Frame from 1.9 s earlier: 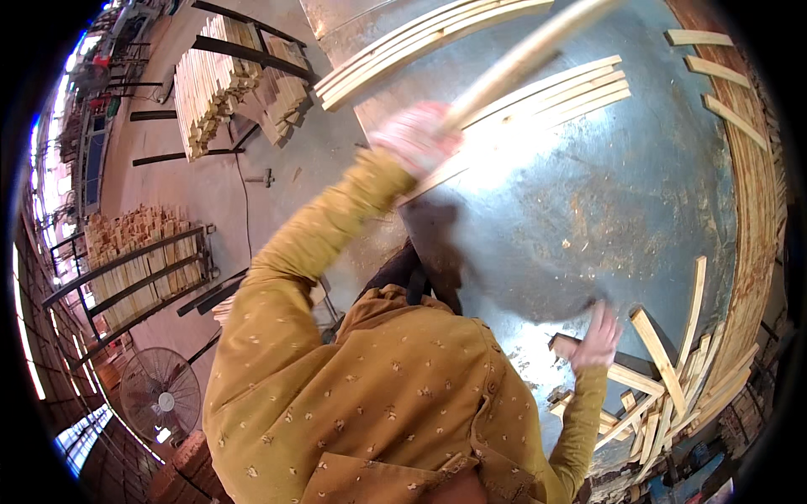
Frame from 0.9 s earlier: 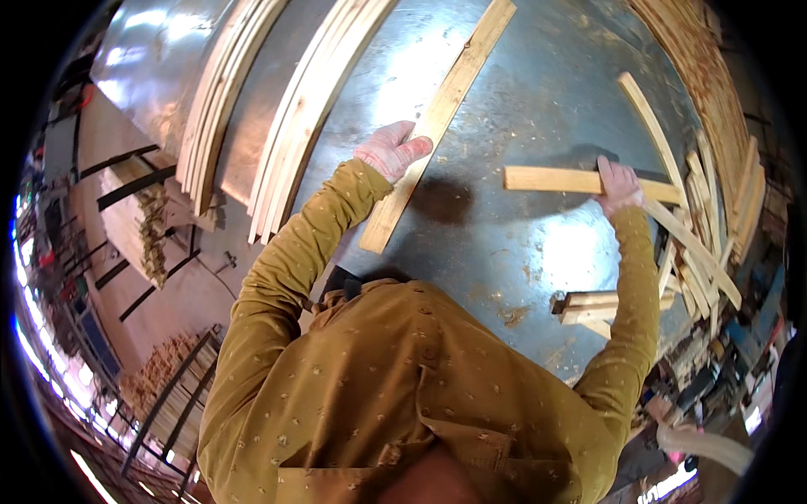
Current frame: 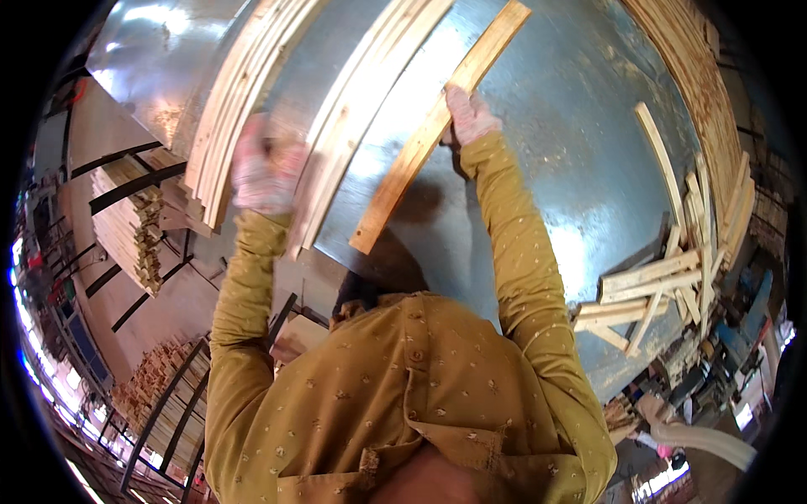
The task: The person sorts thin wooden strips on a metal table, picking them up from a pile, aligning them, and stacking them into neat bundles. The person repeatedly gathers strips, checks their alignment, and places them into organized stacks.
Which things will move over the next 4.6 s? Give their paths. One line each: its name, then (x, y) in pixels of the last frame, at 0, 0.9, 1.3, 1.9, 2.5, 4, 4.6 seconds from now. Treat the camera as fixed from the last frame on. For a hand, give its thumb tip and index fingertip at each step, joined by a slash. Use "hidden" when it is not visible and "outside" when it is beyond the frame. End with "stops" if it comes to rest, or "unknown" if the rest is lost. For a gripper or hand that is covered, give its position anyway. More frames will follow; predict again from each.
tan wooden strip: (439, 120) outside outside outside outside hidden hidden
pale wooden strip: (649, 271) (677, 244) (614, 193) (574, 232) (464, 164) (524, 191) (516, 217)
pale wooden strip: hidden hidden (645, 253) (560, 240) (480, 215) (513, 419) (509, 379)
knotty wooden strip: hidden hidden hidden (623, 213) (598, 181) (598, 181) (596, 171)
knotty wooden strip: hidden hidden hidden (632, 219) (610, 195) (610, 195) (611, 183)
long pale wooden strip: (662, 164) (662, 164) (679, 207) (630, 151) stops
left hand: (308, 150)/(275, 120) outside (632, 151)/(644, 128) (527, 286)/(527, 278) (422, 260)/(431, 243) (559, 179)/(554, 145) (580, 190)/(574, 177)
right hand: (454, 87)/(451, 94) (649, 233)/(667, 252) (615, 251)/(644, 270) (565, 266)/(599, 254) (483, 224)/(521, 178) (520, 407)/(521, 426) (519, 380)/(516, 377)

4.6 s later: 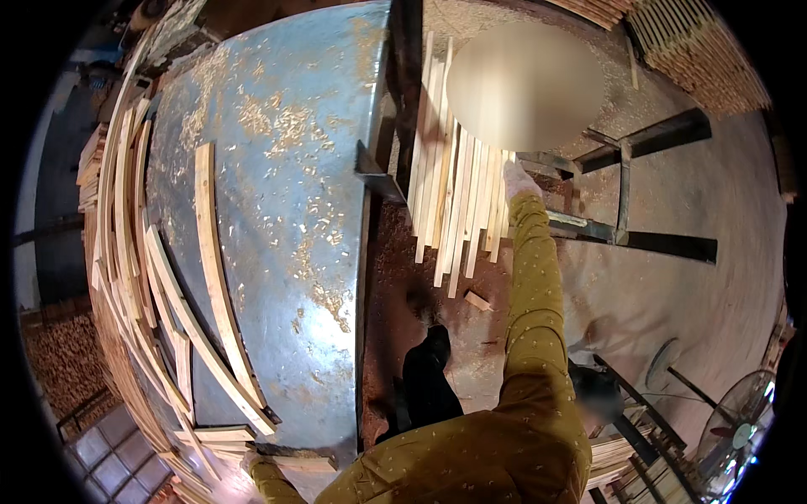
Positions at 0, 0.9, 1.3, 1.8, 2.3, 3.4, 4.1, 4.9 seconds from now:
pale wooden strip: (288, 462) outside outside outside outside hidden hidden hidden
knotty wooden strip: (222, 448) (222, 453) (249, 499) (262, 496) (273, 501) (260, 476) (299, 498) outside
knotty wooden strip: (212, 435) (210, 446) (236, 494) (245, 491) (253, 479) (252, 468) (190, 459) outside
left hand: (236, 444)/(238, 449) outside/(288, 496) outside/(269, 498) outside outside/(286, 497) (267, 484)/(264, 480) outside/(302, 500) outside
right hand: (495, 162)/(497, 157) (253, 461)/(226, 437) outside/(258, 502) outside/(283, 495) (272, 492)/(272, 478) (290, 476)/(255, 455) (228, 484)/(208, 462) outside/(287, 498)

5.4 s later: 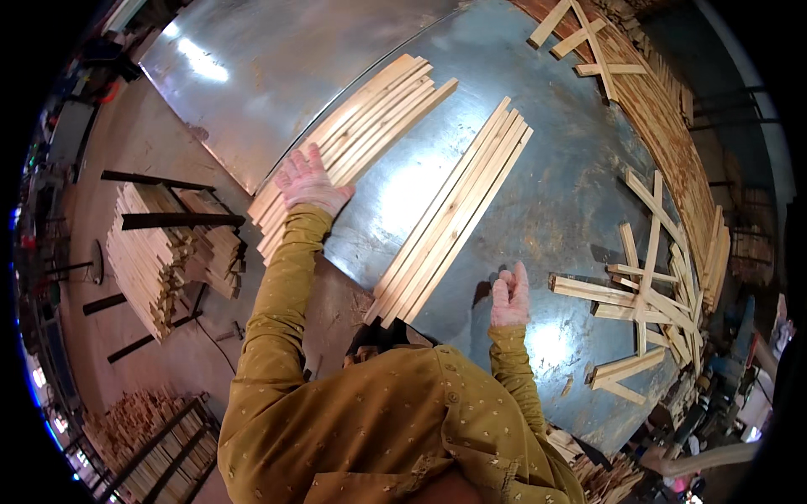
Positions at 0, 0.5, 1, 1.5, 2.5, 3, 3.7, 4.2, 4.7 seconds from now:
narrow bundle of wooden strips: (343, 141) (263, 72) (264, 86) stops
wide bundle of wooden strips: (451, 212) (451, 212) (456, 183) (462, 197) stops
pale wooden strip: hidden (646, 199) (646, 199) (645, 204) (563, 254) (503, 229) (504, 210) hidden hidden
pale wooden strip: hidden hidden (642, 267) (625, 270) (644, 260) hidden hidden hidden hidden
pair of wooden strips: hidden hidden hidden hidden (652, 289) (522, 248) (512, 219) hidden hidden
pale wooden strip: hidden hidden hidden hidden hidden hidden (658, 330) (678, 352) (384, 128)
pale wooden strip: hidden hidden hidden hidden hidden hidden (673, 240) (673, 240) (621, 181)
left hand: (348, 185)/(310, 143) (259, 111)/(229, 91) (427, 239)/(424, 180) (620, 186)/(636, 157) (582, 269)/(578, 264) (501, 262)/(480, 255) (499, 259)/(486, 217) (597, 354)/(591, 322) (352, 162)/(335, 143)
right hand: (500, 283)/(519, 265) (477, 281)/(496, 263) (545, 243)/(559, 224) (539, 337)/(545, 308) (627, 335)/(641, 330) (478, 313)/(492, 287) (609, 321)/(626, 332) (648, 357)/(668, 335) (626, 246)/(640, 221)

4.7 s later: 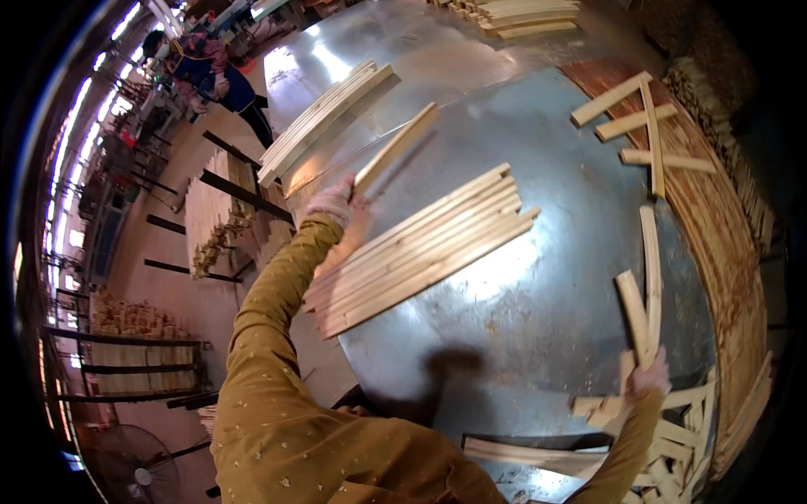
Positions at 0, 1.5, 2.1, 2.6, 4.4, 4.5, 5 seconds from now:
pale wooden strip: (372, 170) (306, 133) hidden hidden hidden hidden hidden
pale wooden strip: (634, 321) (430, 203) (331, 127) hidden hidden hidden hidden
pale wooden strip: (653, 290) (469, 320) (438, 284) hidden hidden hidden hidden
pale wooden strip: hidden hidden hidden (636, 459) (430, 306) (433, 309) (451, 295)
left hand: (356, 196)/(349, 176) (393, 234)/(392, 218) (303, 152)/(297, 144) (481, 407)/(492, 398) (348, 267)/(351, 242) (342, 261)/(345, 236) (374, 263)/(387, 241)
right hand: (638, 372)/(666, 345) (449, 319)/(480, 321) (520, 389)/(551, 382) (628, 447)/(647, 457) (391, 325)/(404, 326) (397, 327)/(410, 327) (405, 302)/(451, 303)

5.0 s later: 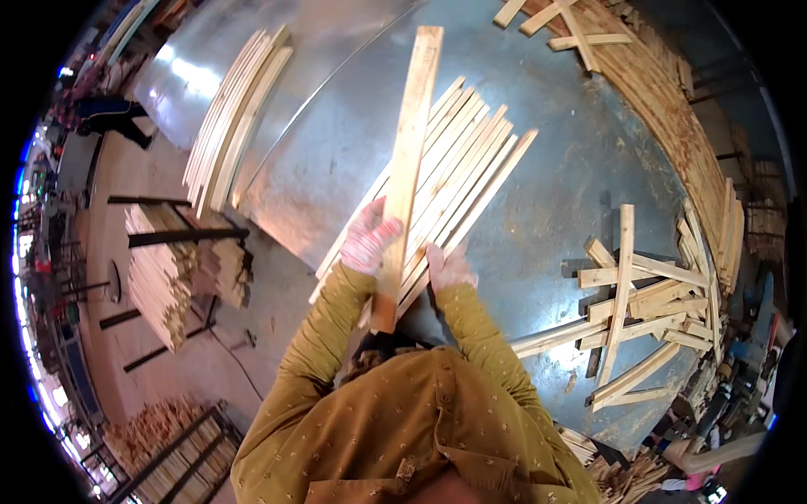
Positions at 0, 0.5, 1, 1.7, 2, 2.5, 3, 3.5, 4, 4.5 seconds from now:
cracked wooden strip: (405, 176) (517, 165) (600, 257) (623, 280) (605, 263) (544, 242) (262, 123) (237, 119) hidden hidden
pale wooden strip: hidden hidden hidden hidden hidden hidden (618, 287) (354, 107) (249, 120) hidden
pale wooden strip: hidden hidden hidden hidden hidden hidden hidden hidden (313, 131) (247, 106)
left hand: (397, 221)/(390, 196) (481, 228)/(477, 194) (607, 257)/(606, 215) (619, 237)/(621, 244) (589, 193)/(595, 198) (466, 180)/(487, 130) (265, 151)/(252, 140) (338, 143)/(335, 135) (233, 169)/(238, 140) (221, 166)/(208, 143)
right hand: (429, 247)/(465, 229) (442, 308)/(436, 293) (481, 361)/(477, 355) (510, 373)/(513, 358) (502, 366)/(505, 347) (573, 293)/(541, 296) (587, 266)/(586, 257) (374, 150)/(396, 112) (292, 129)/(310, 130) (291, 134)/(292, 107)

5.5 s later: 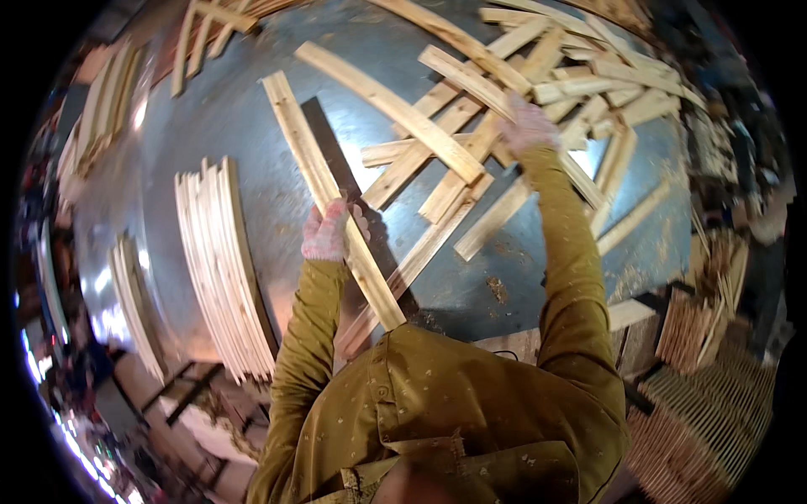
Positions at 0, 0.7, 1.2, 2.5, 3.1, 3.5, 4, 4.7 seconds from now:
wide bundle of wooden strips: (221, 271) (221, 271) (221, 271) (221, 271) (178, 264) (129, 243) (206, 266) (199, 266)
pale wooden strip: (328, 202) (240, 258) (247, 270) hidden hidden hidden hidden hidden
pale wooden strip: (511, 111) (347, 203) (265, 253) hidden hidden hidden hidden hidden
pale wooden strip: hidden (354, 186) (359, 228) hidden hidden hidden hidden hidden
left hand: (342, 201)/(344, 196) (259, 253)/(229, 241) (282, 269)/(263, 261) (167, 302)/(155, 292) (151, 243)/(146, 222) (93, 244)/(96, 220) (207, 304)/(188, 288) (244, 310)/(215, 295)
right hand: (492, 120)/(515, 90) (345, 200)/(339, 208) (329, 183)/(326, 196) (278, 208)/(286, 192) (177, 210)/(182, 175) (131, 191)/(140, 150) (239, 304)/(255, 261) (169, 157)/(174, 129)

